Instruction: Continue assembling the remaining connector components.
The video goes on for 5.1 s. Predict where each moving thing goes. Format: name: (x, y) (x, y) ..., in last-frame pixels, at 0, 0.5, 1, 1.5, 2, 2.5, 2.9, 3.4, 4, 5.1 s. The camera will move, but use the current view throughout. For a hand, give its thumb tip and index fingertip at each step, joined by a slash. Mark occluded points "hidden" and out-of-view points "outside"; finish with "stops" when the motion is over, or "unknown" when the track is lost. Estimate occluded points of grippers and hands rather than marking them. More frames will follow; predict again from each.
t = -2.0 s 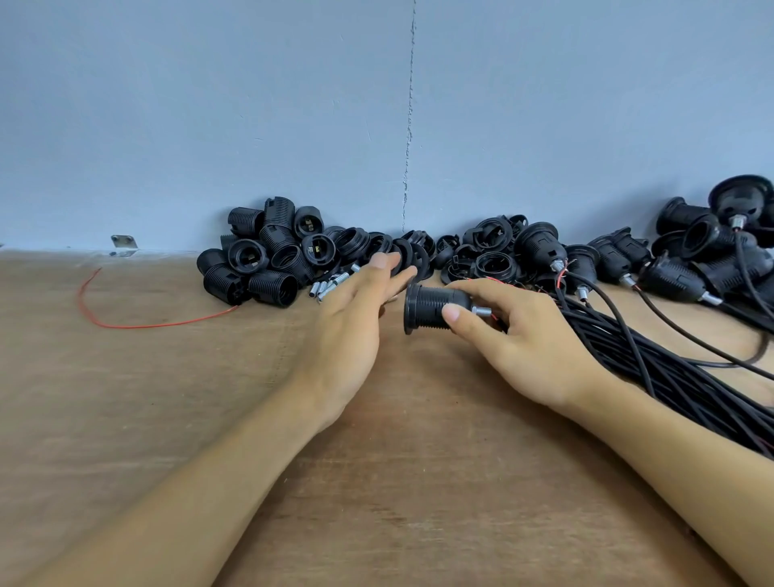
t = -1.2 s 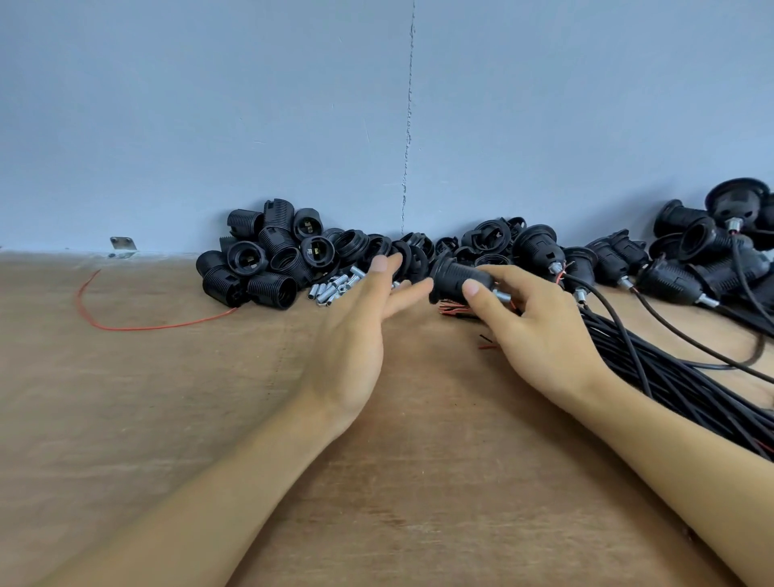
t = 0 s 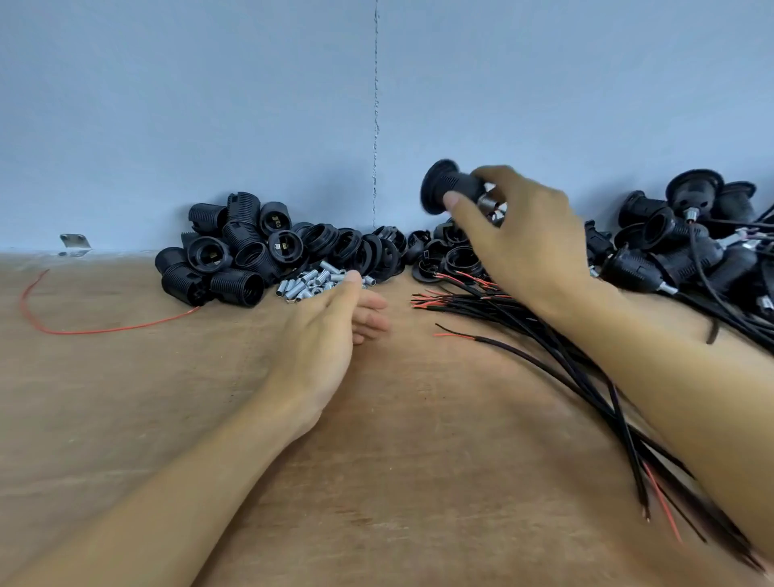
black lamp socket with cable: (451, 188) (532, 215) stops
silver threaded tube: hidden hidden hidden hidden hidden (356, 295) (359, 306) (361, 317) (372, 312) (361, 307)
left hand: (348, 269)/(386, 301) (362, 277)/(397, 317) (387, 312)/(401, 323) (385, 319)/(397, 322) (390, 331)/(403, 328) (311, 322)/(327, 290) (309, 312)/(318, 292) (315, 310)/(326, 297) (318, 302)/(331, 308) (343, 327)/(356, 315)
right hand: (453, 191)/(472, 174) (549, 209)/(558, 206) (378, 243)/(379, 236) (414, 258)/(401, 253) (438, 256)/(426, 252) (373, 307)/(359, 282) (370, 308)/(354, 284) (364, 316)/(357, 309) (370, 298)/(367, 307) (368, 302)/(365, 300)

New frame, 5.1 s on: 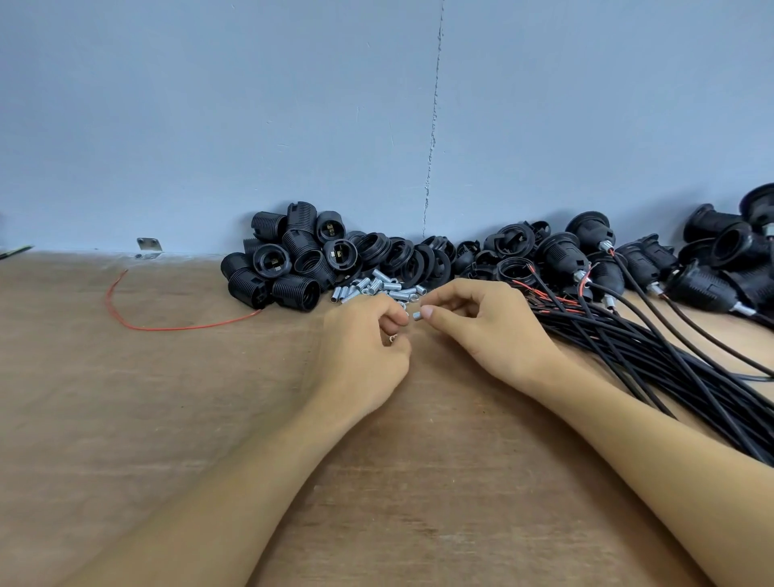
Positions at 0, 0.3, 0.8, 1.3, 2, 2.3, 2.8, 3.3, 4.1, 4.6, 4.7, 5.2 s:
silver threaded tube: (416, 316) (405, 334) (396, 344) (395, 343) (409, 338) (410, 338) (415, 329) (413, 333) (414, 327) (410, 312) (410, 311) (414, 305)
silver hex nut: (393, 338) (395, 340) (393, 339) (387, 333) (400, 333) (400, 333) (405, 336) (406, 337) (400, 333) (404, 312) (404, 310) (403, 305)
left hand: (398, 335)/(413, 324) (366, 303)/(380, 295) (348, 272)/(357, 287) (370, 289)/(379, 296) (372, 318)/(374, 313) (371, 328)/(377, 320) (414, 337)/(403, 337) (413, 337)/(406, 335) (400, 341)/(395, 335) (403, 323)/(404, 304) (401, 318)/(404, 301) (396, 311)/(403, 297)
right hand: (424, 311)/(421, 309) (411, 326)/(411, 326) (407, 337)/(391, 335) (406, 337)/(391, 337) (419, 332)/(398, 334) (420, 331)/(401, 334) (426, 323)/(411, 320) (425, 327)/(411, 327) (420, 327)/(413, 318) (418, 315)/(415, 308) (417, 313)/(414, 304) (422, 308)/(415, 297)

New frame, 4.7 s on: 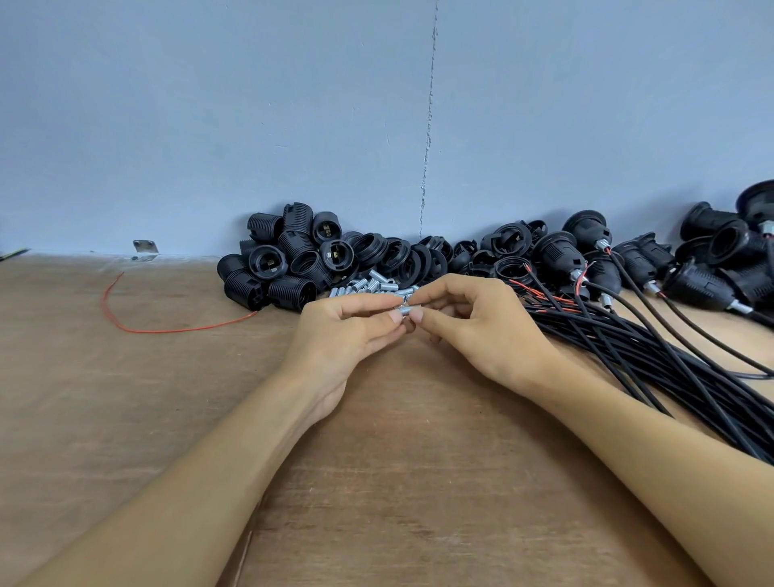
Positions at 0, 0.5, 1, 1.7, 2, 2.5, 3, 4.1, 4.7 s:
silver threaded tube: (406, 311) (410, 305) (406, 307) (414, 297) (422, 295) (424, 299) (434, 301) (426, 304) (426, 306)
silver hex nut: (400, 311) (399, 305) (398, 308) (404, 298) (410, 295) (418, 299) (425, 300) (420, 304) (423, 306)
left hand: (398, 319)/(400, 302) (392, 312)/(399, 297) (396, 313)/(400, 297) (399, 303)/(407, 284) (407, 300)/(415, 279) (419, 302)/(410, 256) (422, 303)/(419, 264) (418, 309)/(418, 267) (418, 311)/(417, 268)
right hand: (413, 313)/(410, 305) (418, 308)/(411, 298) (417, 305)/(410, 305) (419, 284)/(416, 293) (429, 259)/(421, 315) (425, 280)/(426, 308) (435, 268)/(439, 324) (426, 280)/(436, 316) (426, 273)/(430, 315)

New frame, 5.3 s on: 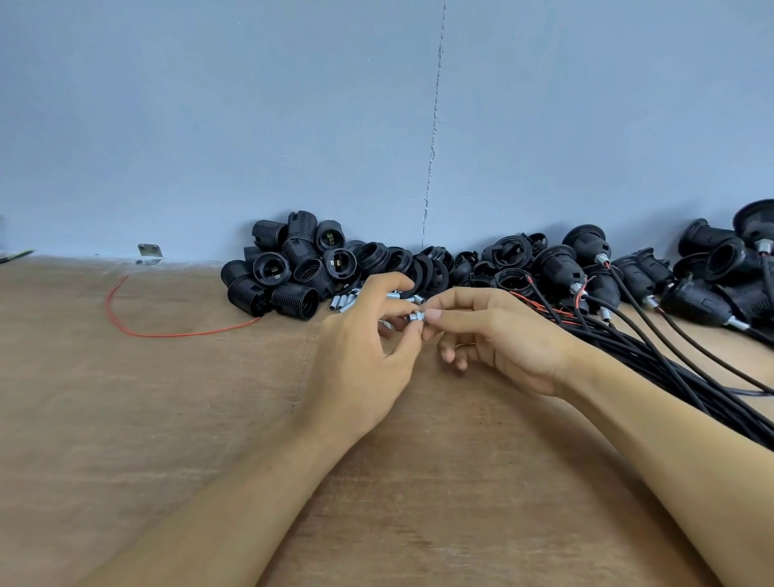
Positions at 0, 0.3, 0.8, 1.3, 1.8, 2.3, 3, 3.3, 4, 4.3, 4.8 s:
silver threaded tube: (418, 316) (418, 318) (415, 313) (398, 316) (386, 309) (397, 309) (404, 312) (410, 310) (419, 321) (423, 325) (431, 327)
silver hex nut: (418, 316) (418, 318) (417, 313) (400, 316) (390, 313) (399, 309) (406, 312) (411, 310) (421, 321) (424, 325) (433, 327)
black domed socket cap: hidden hidden hidden hidden hidden hidden (436, 265) (440, 306) (439, 324) (442, 324) (452, 327)
left hand: (416, 321)/(416, 283) (414, 322)/(416, 295) (424, 319)/(420, 302) (395, 326)/(397, 312) (390, 313)/(391, 302) (403, 318)/(397, 307) (399, 316)/(400, 308) (399, 307)/(406, 307) (411, 322)/(417, 315) (413, 326)/(421, 318) (423, 327)/(432, 318)
right hand: (427, 318)/(420, 319) (426, 324)/(419, 320) (423, 323)/(420, 317) (478, 284)/(466, 272) (462, 302)/(464, 287) (460, 283)/(461, 275) (435, 263)/(434, 267) (448, 306)/(441, 304) (446, 326)/(440, 313) (447, 328)/(434, 306) (450, 292)/(446, 332)

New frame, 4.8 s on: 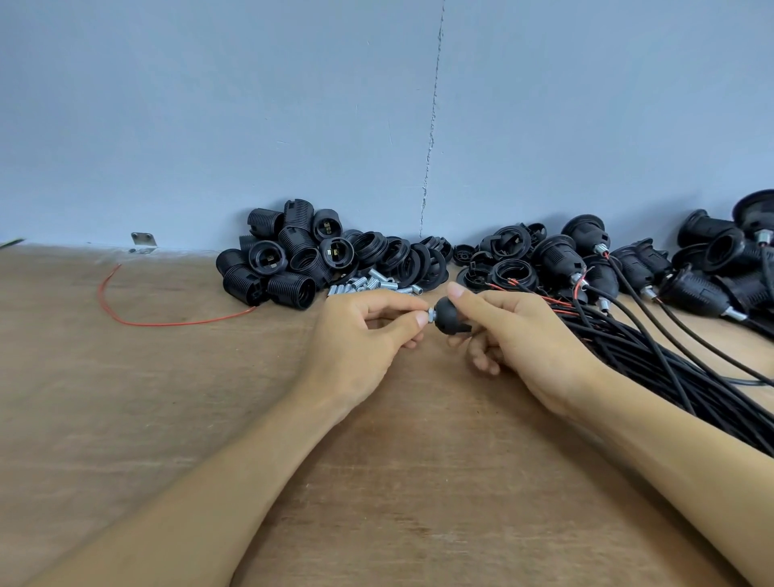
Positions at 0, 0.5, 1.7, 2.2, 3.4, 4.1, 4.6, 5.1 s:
silver threaded tube: (429, 316) (448, 308) (422, 307) (433, 308) hidden (430, 325) (416, 315) (412, 329)
silver hex nut: (432, 316) (452, 308) (425, 307) (436, 308) hidden (437, 323) (423, 315) hidden
black domed socket cap: (451, 316) (471, 304) (440, 309) (450, 310) (450, 318) (453, 319) (438, 314) (414, 316)
left hand: (421, 316)/(430, 308) (439, 310)/(447, 301) (415, 309)/(422, 299) (422, 306)/(430, 297) (436, 316)/(435, 338) (438, 332)/(440, 324) (447, 333)/(438, 290) (422, 336)/(416, 300)
right hand: (449, 281)/(444, 321) (468, 272)/(461, 310) (469, 258)/(419, 299) (464, 265)/(474, 359) (450, 288)/(447, 334) (451, 287)/(440, 325) (438, 315)/(424, 307) (519, 286)/(506, 280)

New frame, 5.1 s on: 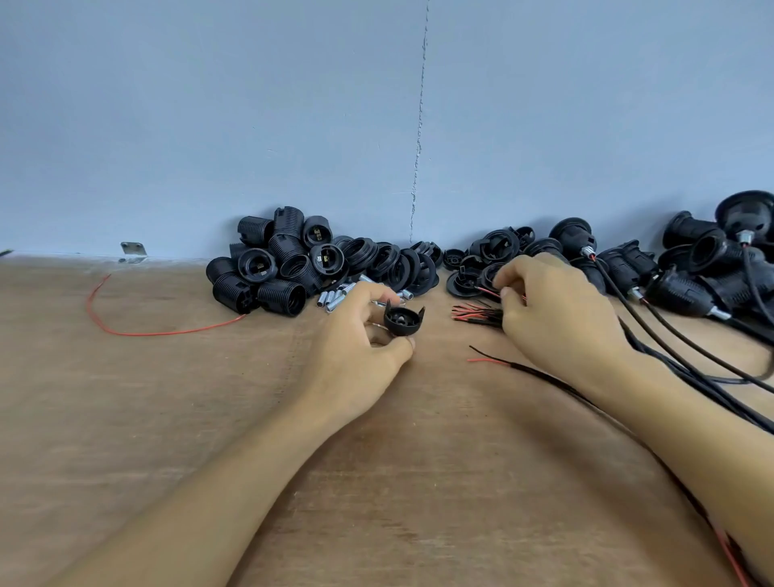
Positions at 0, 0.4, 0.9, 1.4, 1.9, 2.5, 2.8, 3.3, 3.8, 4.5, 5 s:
silver threaded tube: (401, 334) (399, 345) (404, 349) (401, 348) (399, 347) (399, 345) (399, 345) hidden hidden (388, 304) (420, 323)
black domed socket cap: (403, 321) (416, 326) (420, 330) (417, 329) (419, 335) (416, 328) (415, 326) (421, 318) (440, 305) (366, 284) (401, 316)
black two-core cable: (587, 399) (605, 411) (532, 385) (492, 320) (531, 240) (539, 221) (533, 223) (528, 208) (433, 263) (368, 286) (472, 331)
left hand: (411, 341)/(404, 306) (415, 348)/(419, 314) (419, 351)/(427, 320) (420, 346)/(417, 315) (419, 350)/(428, 318) (424, 346)/(423, 315) (426, 345)/(423, 314) (433, 336)/(426, 301) (462, 322)/(448, 299) (386, 289)/(364, 282) (430, 321)/(407, 321)
right hand: (506, 290)/(494, 284) (515, 375)/(523, 362) (465, 295)/(460, 272) (475, 289)/(474, 303) (518, 237)/(514, 236) (517, 227)/(518, 217) (509, 234)/(507, 219) (493, 231)/(491, 217) (445, 265)/(426, 269) (473, 370)/(448, 353) (447, 339)/(448, 312)

